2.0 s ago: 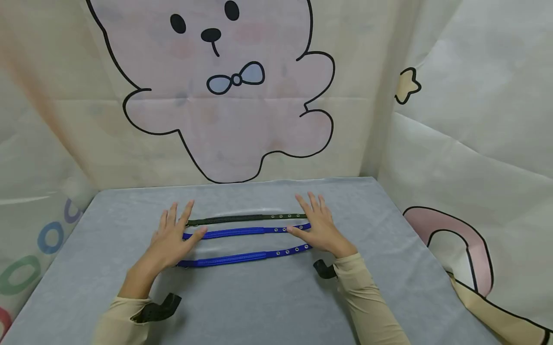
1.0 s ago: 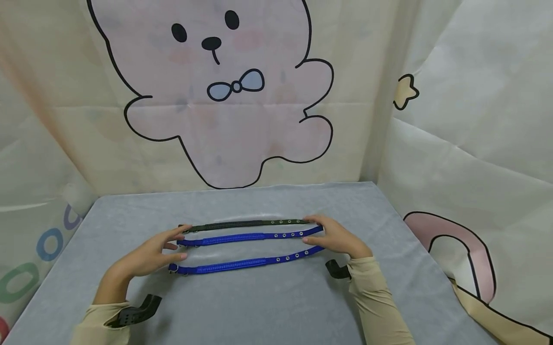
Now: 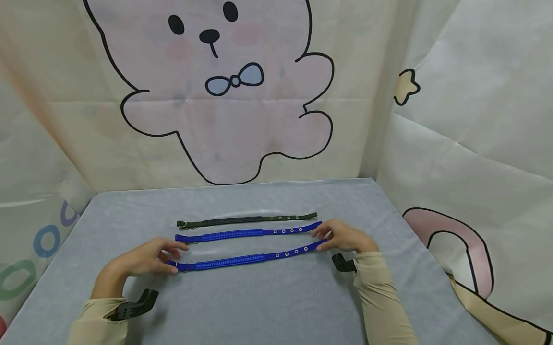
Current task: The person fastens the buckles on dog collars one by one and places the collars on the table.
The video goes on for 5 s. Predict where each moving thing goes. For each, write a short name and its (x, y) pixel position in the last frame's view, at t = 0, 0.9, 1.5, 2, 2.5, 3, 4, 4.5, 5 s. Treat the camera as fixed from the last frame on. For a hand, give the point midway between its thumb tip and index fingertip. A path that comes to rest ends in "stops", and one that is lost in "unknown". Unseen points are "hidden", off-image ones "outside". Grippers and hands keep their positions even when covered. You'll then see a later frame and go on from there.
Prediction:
left hand: (185, 263) (182, 264) (188, 253) (196, 242) (204, 233) (210, 226) (224, 228) (231, 229) (244, 237)
right hand: (318, 245) (315, 241) (308, 237) (302, 232) (294, 226) (286, 226) (269, 241) (266, 246) (261, 250)

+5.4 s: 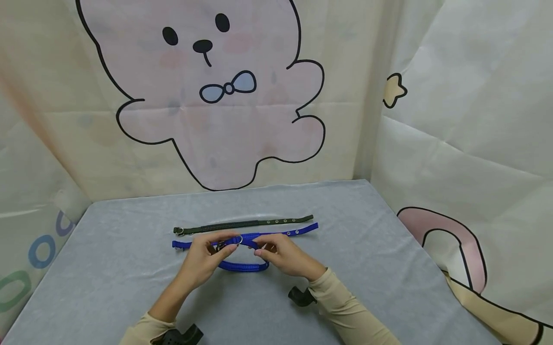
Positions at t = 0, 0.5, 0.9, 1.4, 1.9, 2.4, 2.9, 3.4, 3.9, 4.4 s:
left hand: (242, 241) (244, 242) (250, 246) (249, 245) (249, 247) (250, 252) (248, 251) (252, 248) (251, 257) (251, 258)
right hand: (255, 253) (253, 255) (252, 253) (250, 250) (247, 249) (244, 250) (244, 251) (248, 248) (250, 246) (252, 244)

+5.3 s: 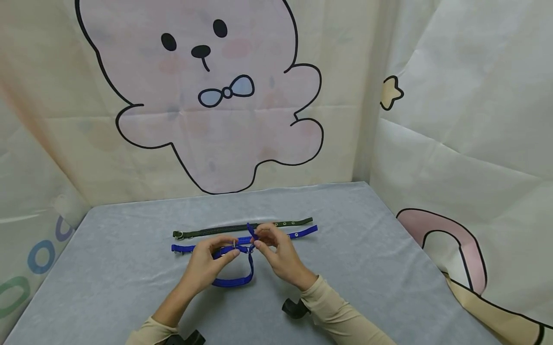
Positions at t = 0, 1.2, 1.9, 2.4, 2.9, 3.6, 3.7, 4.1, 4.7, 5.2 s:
left hand: (242, 247) (242, 246) (246, 250) stops
right hand: (256, 239) (250, 246) (247, 255) (247, 250) (247, 248) (247, 250) (248, 249) (251, 243) (253, 240) (255, 237)

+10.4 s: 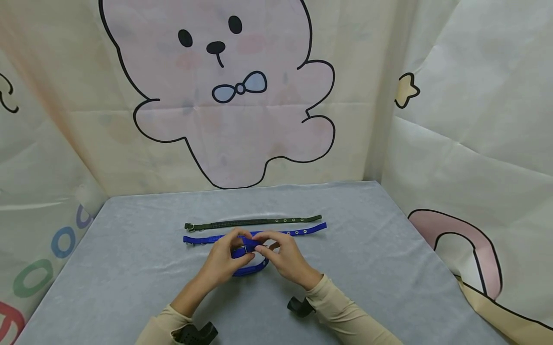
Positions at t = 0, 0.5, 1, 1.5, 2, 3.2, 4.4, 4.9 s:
left hand: (257, 248) (255, 248) (255, 247) (253, 245) (253, 245) (252, 242) (241, 231) (242, 233)
right hand: (256, 244) (260, 239) (260, 238) (260, 241) (261, 241) (258, 242) (259, 237) (263, 233)

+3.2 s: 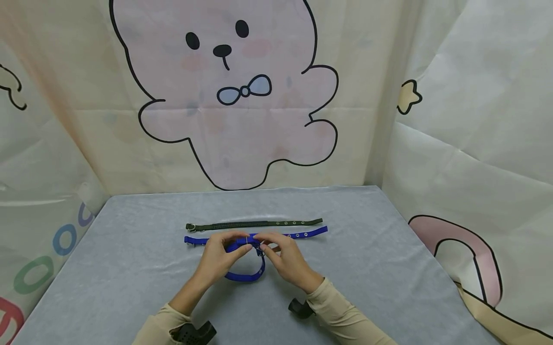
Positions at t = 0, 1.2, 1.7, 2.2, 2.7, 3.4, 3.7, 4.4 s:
blue dog collar: (241, 278) (243, 273) (248, 277) (247, 275) (246, 277) (233, 287) (226, 291) (199, 305)
left hand: (255, 243) (243, 232) (244, 234) (240, 238) (239, 239) (225, 246) (218, 251) (195, 261)
right hand: (260, 243) (262, 239) (265, 235) (267, 235) (265, 236) (251, 248) (246, 253) (221, 267)

